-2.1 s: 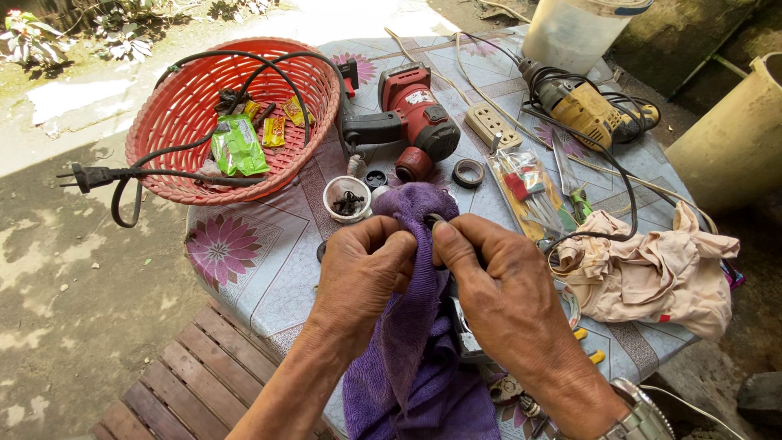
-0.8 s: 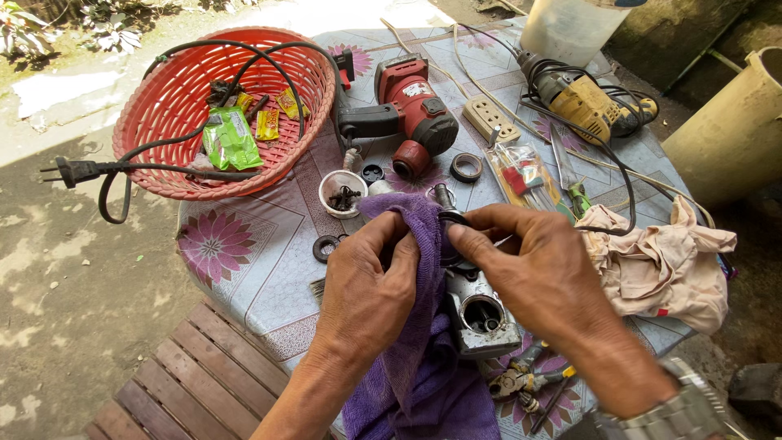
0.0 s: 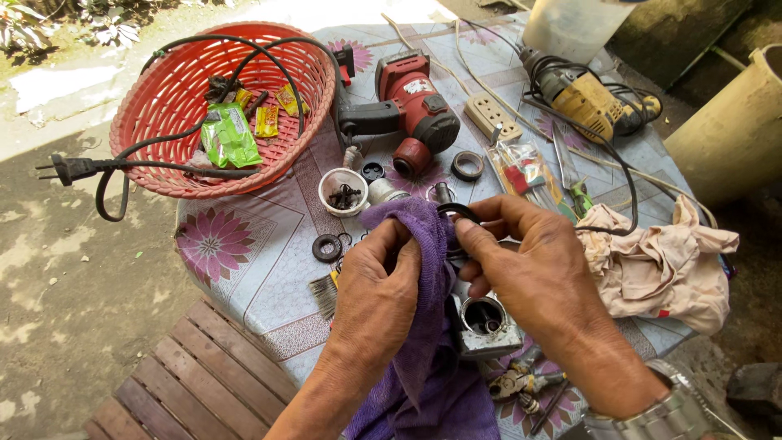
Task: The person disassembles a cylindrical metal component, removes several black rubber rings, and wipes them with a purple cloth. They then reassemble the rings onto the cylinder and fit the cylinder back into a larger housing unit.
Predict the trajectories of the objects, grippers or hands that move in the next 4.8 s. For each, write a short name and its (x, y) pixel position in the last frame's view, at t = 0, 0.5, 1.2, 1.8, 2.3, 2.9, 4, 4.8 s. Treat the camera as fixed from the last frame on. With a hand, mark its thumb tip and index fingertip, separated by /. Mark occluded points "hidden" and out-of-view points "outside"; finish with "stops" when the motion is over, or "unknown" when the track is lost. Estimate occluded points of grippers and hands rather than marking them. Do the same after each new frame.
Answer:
purple cloth: (423, 336) (425, 363) (407, 335) stops
black rubber ring: (457, 224) (453, 209) (407, 236) (385, 220) (367, 227) (359, 225) (329, 222) (344, 194)
red nose cap: (411, 156) (411, 156) (411, 156) (415, 161) (406, 164) (389, 155) (336, 177) (366, 152)
silver cylindrical metal sleeve: (385, 194) (385, 194) (385, 194) (385, 194) (385, 194) (385, 194) (401, 163) (424, 159)
left hand: (422, 229)/(441, 225) (435, 275)/(439, 281) (397, 212)/(405, 219) (387, 203)/(395, 219) (364, 206)/(379, 227) (348, 179)/(371, 201) (304, 168)/(340, 177) (336, 134)/(355, 148)
right hand: (463, 224)/(459, 222) (465, 207)/(464, 211) (404, 246)/(405, 227) (404, 147)/(412, 170) (391, 187)/(422, 154) (372, 189)/(387, 141) (385, 214)/(407, 182) (398, 231)/(402, 174)

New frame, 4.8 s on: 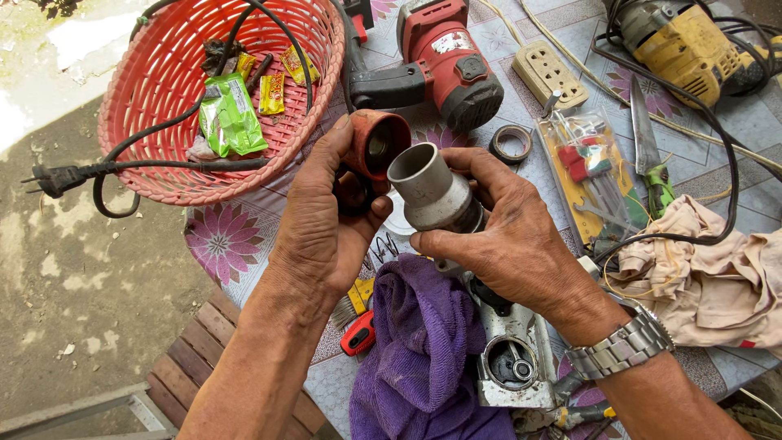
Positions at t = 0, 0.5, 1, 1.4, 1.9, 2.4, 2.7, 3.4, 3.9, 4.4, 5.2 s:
black rubber ring: (352, 196) (363, 202) (380, 206) (361, 163) (385, 172) (385, 169) (377, 181) (363, 202) (368, 200) (370, 199) (378, 189)
red nose cap: (378, 143) (397, 145) (411, 152) (423, 141) (454, 143) (450, 142) (405, 135) (381, 147) (386, 146) (388, 145) (410, 131)
silver cylindrical metal sleeve: (435, 196) (441, 193) (447, 190) (460, 196) (479, 197) (474, 195) (454, 191) (454, 195) (461, 194) (466, 193) (476, 202)
left hand: (338, 121)/(367, 133) (386, 134)/(393, 127) (397, 140)/(413, 147) (416, 139)/(409, 114) (470, 181)/(445, 111) (457, 161)/(439, 105) (390, 122)/(395, 115) (353, 134)/(376, 148) (362, 132)/(382, 147) (362, 132)/(388, 143) (364, 109)/(403, 126)
right hand: (416, 245)/(428, 164) (403, 224)/(429, 149) (408, 217)/(436, 152) (421, 223)/(447, 146) (437, 230)/(465, 125) (439, 230)/(461, 132) (425, 229)/(456, 145) (430, 244)/(447, 152) (439, 240)/(458, 154) (445, 235)/(463, 157) (465, 257)/(473, 162)

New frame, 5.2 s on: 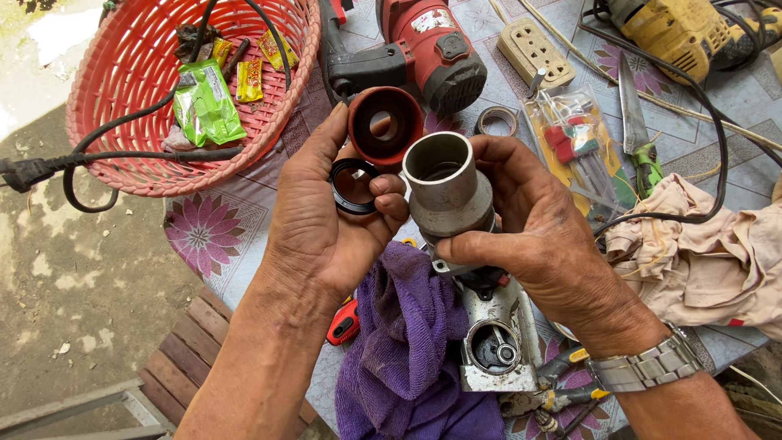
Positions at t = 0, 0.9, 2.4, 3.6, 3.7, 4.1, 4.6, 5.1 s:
black rubber ring: (354, 186) (354, 191) (380, 216) hidden hidden (356, 184) (370, 182) (368, 190)
red nose cap: (385, 125) (392, 129) (424, 145) (423, 124) (416, 120) hidden hidden hidden
silver cylindrical metal sleeve: (450, 198) (446, 195) (443, 208) (423, 181) (417, 176) (414, 137) (409, 118) (405, 128)
drill gearbox housing with shaft: (490, 299) (490, 299) (490, 299) (490, 299) (490, 299) (490, 299) (494, 271) (493, 275)
left hand: (335, 103)/(377, 119) (345, 117)/(367, 140) (396, 138)/(413, 145) (400, 123)/(414, 149) (391, 116)/(409, 136) (364, 103)/(383, 112) (386, 121)/(392, 122) (381, 122)/(390, 128)
right hand: (445, 254)/(453, 154) (430, 223)/(444, 159) (427, 198)/(432, 161) (385, 179)/(434, 147) (398, 158)/(425, 147) (521, 164)/(510, 169) (458, 205)/(476, 212) (453, 221)/(469, 220)

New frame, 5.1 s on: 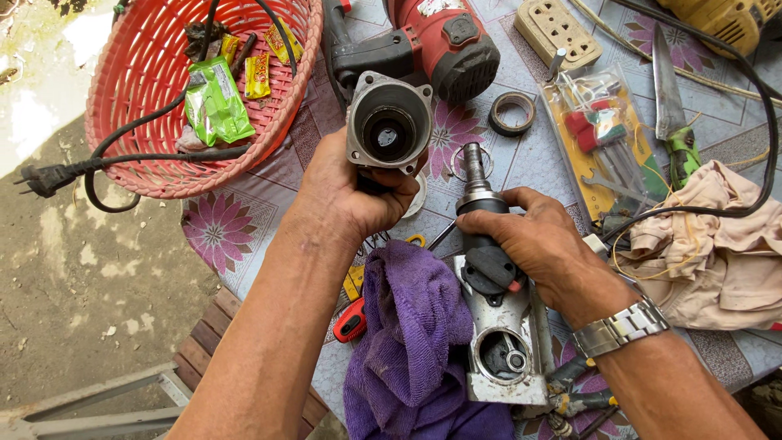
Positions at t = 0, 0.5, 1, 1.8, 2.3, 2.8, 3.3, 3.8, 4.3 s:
black rubber ring: (370, 183) (374, 183) (380, 183) hidden hidden hidden (416, 117) (422, 127) (464, 171)
red nose cap: hidden hidden hidden (379, 83) (414, 97) (428, 106) stops
silver cylindrical metal sleeve: (390, 123) (391, 126) (398, 127) (424, 142) (440, 167) (451, 158) stops
drill gearbox housing with shaft: (495, 279) (511, 313) (514, 312) (525, 311) (522, 316) (520, 321) (513, 338) (516, 360) (521, 374)
left hand: (382, 111)/(390, 117) (380, 101)/(378, 113) (389, 109)/(385, 118) (402, 67)/(386, 99) (432, 94)/(389, 108) (378, 10)/(409, 79) (401, 111)/(421, 79) (407, 119)/(420, 86) (448, 169)/(461, 155)
right hand: (461, 214)/(481, 211) (475, 240)/(485, 214) (469, 231)/(480, 214) (487, 217)/(497, 205) (475, 222)/(492, 204) (468, 229)/(481, 209) (452, 240)/(477, 211) (458, 251)/(478, 213) (451, 270)/(478, 206)

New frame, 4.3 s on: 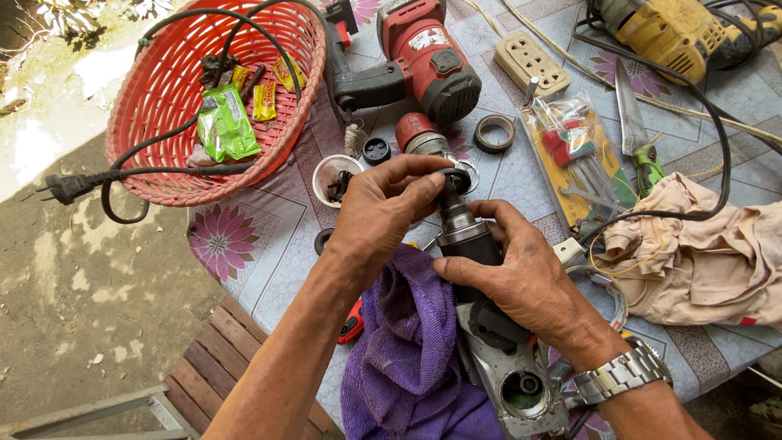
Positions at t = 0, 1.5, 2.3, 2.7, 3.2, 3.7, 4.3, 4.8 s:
black rubber ring: (450, 181) (484, 205) (484, 205) (477, 211) (485, 215) (483, 211) (465, 184) (463, 185)
drill gearbox housing with shaft: (496, 320) (516, 302) (508, 306) (505, 312) (510, 318) (510, 318) (507, 323) (507, 327)
left hand: (436, 179)/(447, 168) (466, 209)/(489, 194) (473, 190)/(471, 192) (461, 195)/(468, 192) (472, 209)/(482, 200) (466, 200)/(479, 216) (437, 172)/(459, 187) (432, 174)/(465, 189)
right hand: (440, 264)/(463, 214) (541, 185)/(492, 205) (512, 204)/(486, 214) (508, 209)/(480, 209) (524, 212)/(491, 204) (523, 215)/(497, 210) (515, 222)/(493, 220) (497, 227)/(474, 230)

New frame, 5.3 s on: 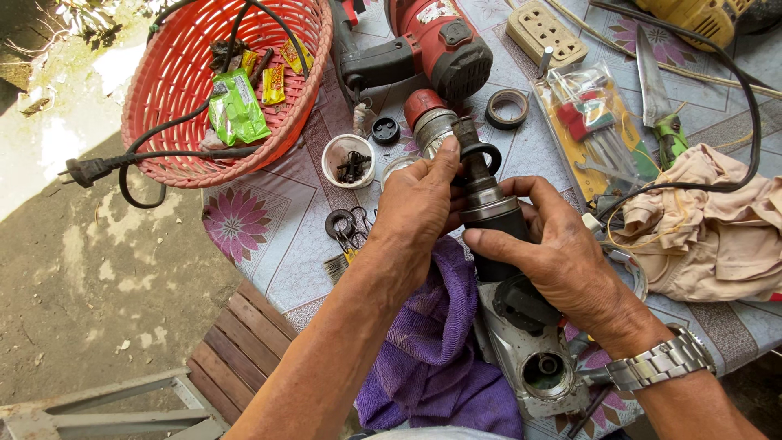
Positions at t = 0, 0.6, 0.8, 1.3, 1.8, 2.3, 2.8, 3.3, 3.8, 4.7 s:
black rubber ring: (478, 160) (490, 192) (490, 195) (490, 197) (487, 189) (489, 186) (497, 189) (494, 204) (505, 209) (518, 205)
left hand: (450, 140)/(467, 170) (473, 181)/(469, 175) (471, 189)/(469, 176) (468, 192)/(469, 183) (462, 185)/(467, 199) (465, 182)/(459, 199) (480, 193)/(481, 180) (509, 217)/(488, 188) (522, 232)/(476, 196) (533, 228)/(484, 183)
right hand: (473, 240)/(495, 193) (464, 264)/(491, 176) (463, 263)/(492, 176) (466, 264)/(494, 184) (469, 262)/(501, 174) (471, 255)/(507, 174) (473, 252)/(508, 177) (483, 246)/(514, 183) (490, 254)/(527, 187) (498, 253)/(541, 184)

